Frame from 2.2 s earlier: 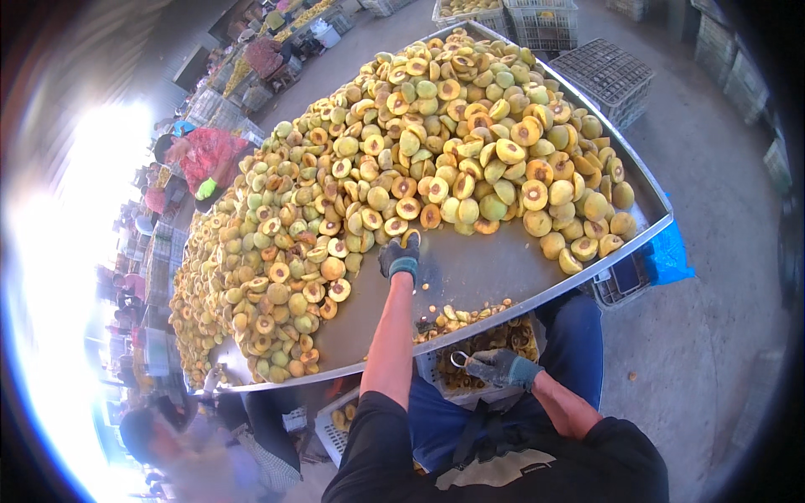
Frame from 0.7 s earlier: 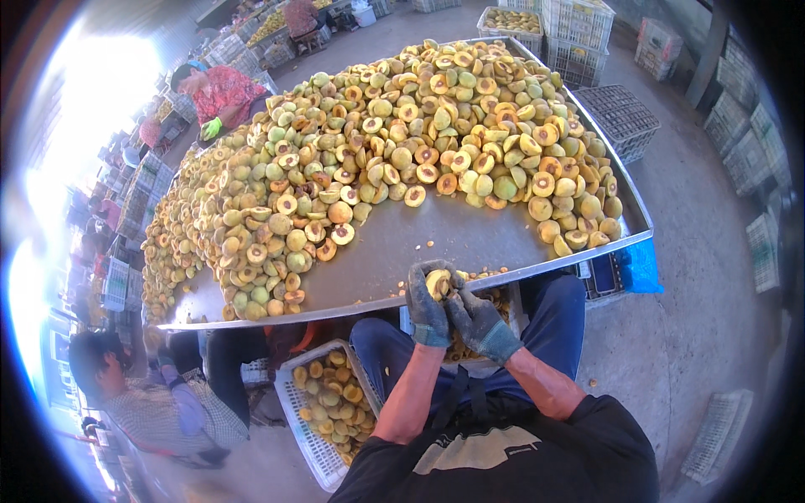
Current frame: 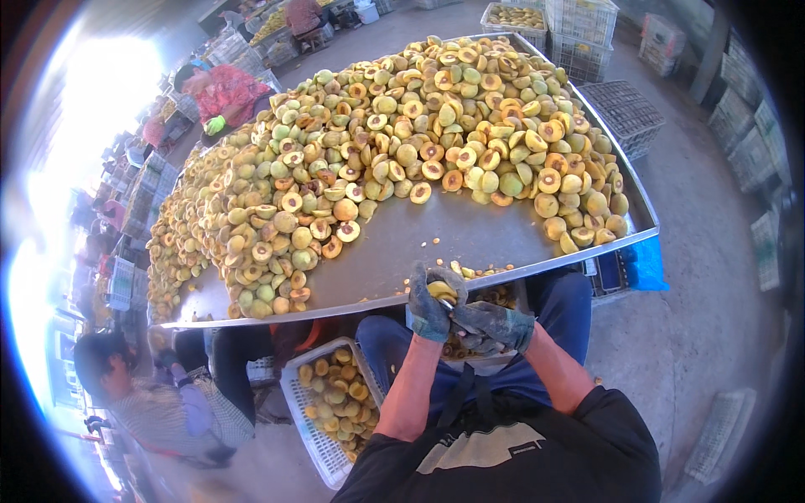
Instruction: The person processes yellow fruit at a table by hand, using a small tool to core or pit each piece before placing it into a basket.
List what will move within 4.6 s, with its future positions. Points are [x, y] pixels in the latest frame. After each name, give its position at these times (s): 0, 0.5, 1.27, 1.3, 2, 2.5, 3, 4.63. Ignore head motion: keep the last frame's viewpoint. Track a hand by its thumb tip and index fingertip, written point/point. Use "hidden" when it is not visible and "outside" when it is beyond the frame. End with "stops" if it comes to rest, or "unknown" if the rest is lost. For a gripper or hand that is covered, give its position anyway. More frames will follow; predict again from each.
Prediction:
metal pitting tool: [450, 307] [457, 319] [459, 322] [458, 323] [461, 281] [466, 287] [473, 297] [464, 309]
yellow peach half: [420, 192] [420, 192] [417, 195] [418, 195] [442, 256] [454, 280] [466, 286] [464, 296]
left hand: [410, 266]/[448, 283] [312, 351]/[313, 352] [417, 198]/[406, 197] [420, 198]/[408, 194] [438, 255]/[447, 243] [442, 274]/[453, 260] [449, 272]/[466, 270] [445, 274]/[470, 285]
right hand: [465, 316]/[452, 323] [460, 330]/[460, 338] [464, 328]/[462, 335] [464, 328]/[461, 336] [469, 296]/[466, 289] [469, 297]/[474, 280] [475, 307]/[467, 306] [470, 314]/[463, 332]

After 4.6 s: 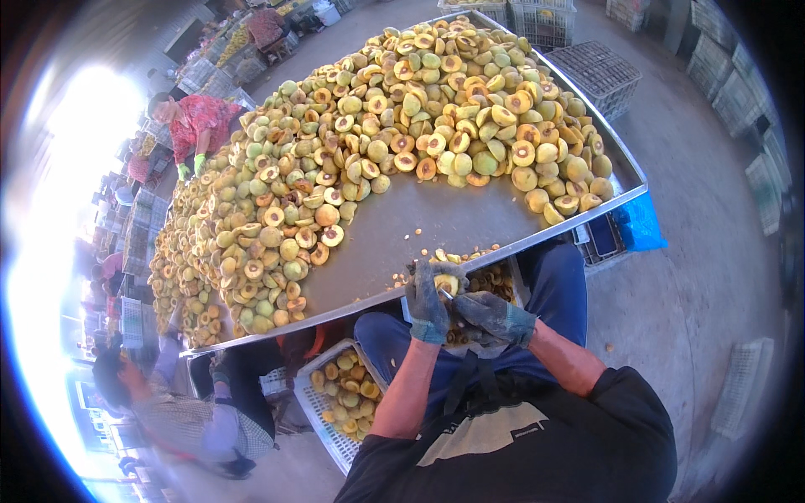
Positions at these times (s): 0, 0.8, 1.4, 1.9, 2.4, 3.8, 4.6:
metal pitting tool: [449, 297] [455, 304] [466, 309] [462, 299] [468, 294] [475, 280] [459, 266]
yellow peach half: [445, 284] [445, 289] [426, 284] hidden hidden hidden hidden
yellow peach half: hidden hidden hidden hidden hidden [447, 165] [446, 262]
left hand: [424, 264]/[452, 271] [419, 265]/[445, 274] [443, 279]/[431, 264] [307, 345]/[310, 344] [423, 305]/[419, 299] [456, 176]/[456, 160] [444, 257]/[446, 243]
right hand: [455, 300]/[452, 319] [467, 301]/[474, 327] [479, 317]/[483, 329] [464, 297]/[480, 322] [477, 284]/[475, 318] [478, 284]/[475, 302] [463, 278]/[460, 272]

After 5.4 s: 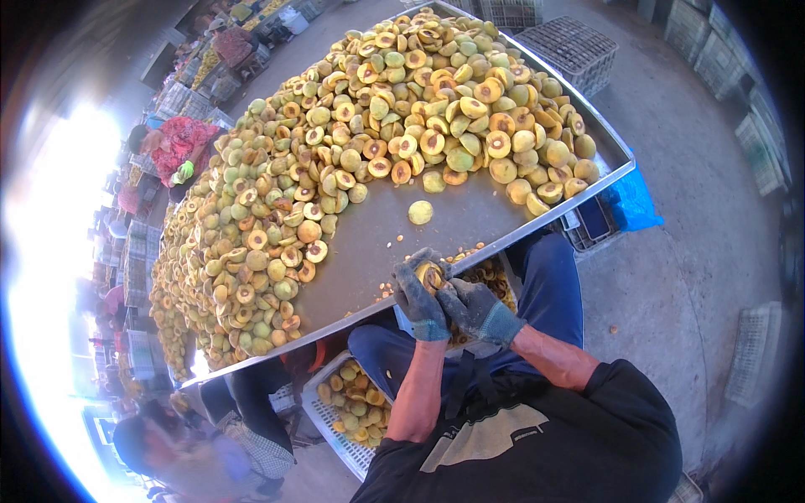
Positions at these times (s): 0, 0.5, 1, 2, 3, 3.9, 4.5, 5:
metal pitting tool: [439, 285] [442, 287] [439, 291] [448, 308] [463, 289] [434, 281] [433, 293] [435, 303]
yellow peach half: [429, 275] [433, 277] [433, 280] [329, 349] hidden hidden hidden hidden
pale yellow peach half: [420, 213] [420, 213] [420, 213] [420, 213] [414, 214] [419, 275] [422, 285] [426, 288]
left hand: [395, 266]/[423, 256] [404, 261]/[427, 260] [408, 269]/[433, 263] [327, 334]/[327, 334] [418, 218]/[413, 206] [384, 272]/[412, 255] [387, 265]/[434, 267] [390, 262]/[439, 269]
right hand: [444, 297]/[441, 294] [445, 296]/[439, 302] [447, 315]/[434, 312] [455, 304]/[463, 326] [473, 292]/[465, 309] [436, 290]/[440, 281] [439, 303]/[437, 312] [444, 304]/[456, 328]

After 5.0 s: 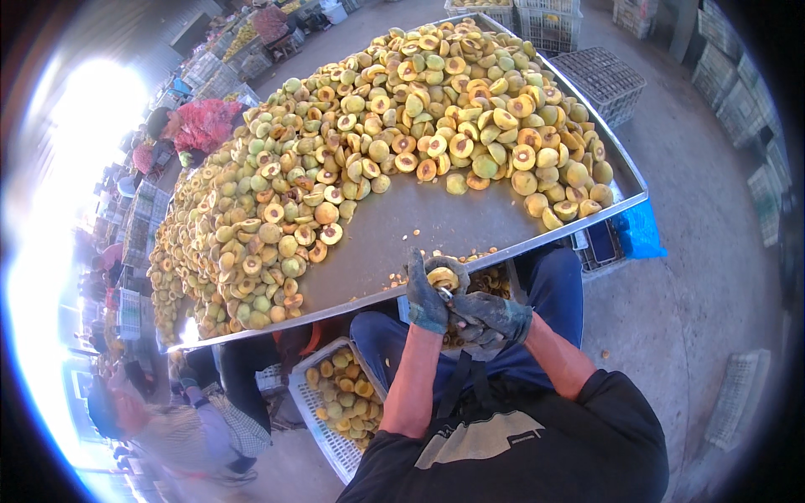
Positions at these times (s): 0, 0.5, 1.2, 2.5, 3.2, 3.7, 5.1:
metal pitting tool: [447, 296] [458, 299] [460, 299] [425, 278] [446, 293] [459, 313] hidden
pale yellow peach half: [441, 279] [328, 334] hidden hidden hidden hidden hidden
greenish-yellow peach half: [455, 184] [455, 184] [455, 184] [412, 271] [448, 268] [398, 288] hidden
orange-yellow peach half: [477, 181] [477, 181] [477, 181] [477, 181] [477, 181] [477, 181] [494, 189]
left hand: [408, 251]/[454, 264] [306, 324]/[319, 319] [448, 205]/[442, 185] [389, 266]/[410, 250] [424, 252]/[440, 253] [388, 283]/[396, 271] [493, 190]/[480, 188]
right hand: [456, 297]/[464, 323] [461, 302]/[466, 317] [465, 306]/[465, 317] [432, 280]/[429, 278] [449, 293]/[458, 314] [465, 315]/[474, 324] [467, 312]/[469, 309]

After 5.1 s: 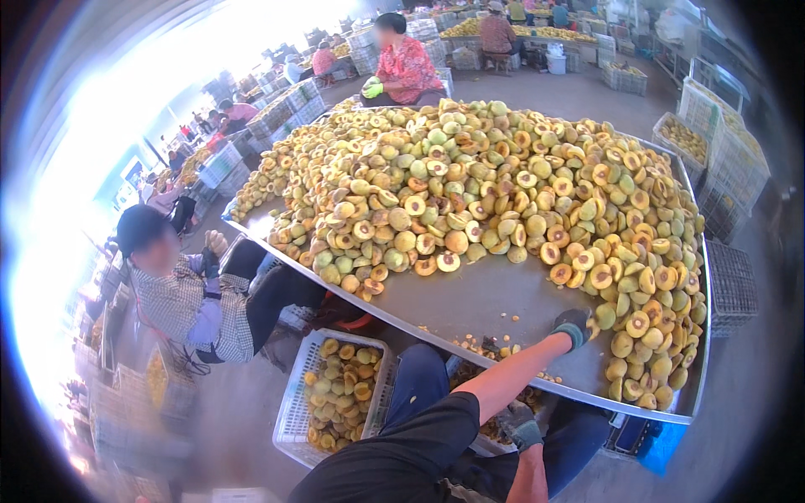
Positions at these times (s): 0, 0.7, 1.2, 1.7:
metal pitting tool: hidden [509, 385] [486, 377] [490, 379]
orange-yellow peach half: [591, 327] [472, 348] [478, 359] [484, 365]
left hand: [589, 327]/[581, 317] [497, 355]/[491, 333] [478, 347]/[495, 337] [488, 353]/[500, 346]
right hand: [493, 408]/[495, 405] [510, 394]/[503, 401] [484, 386]/[488, 379] [487, 386]/[488, 385]

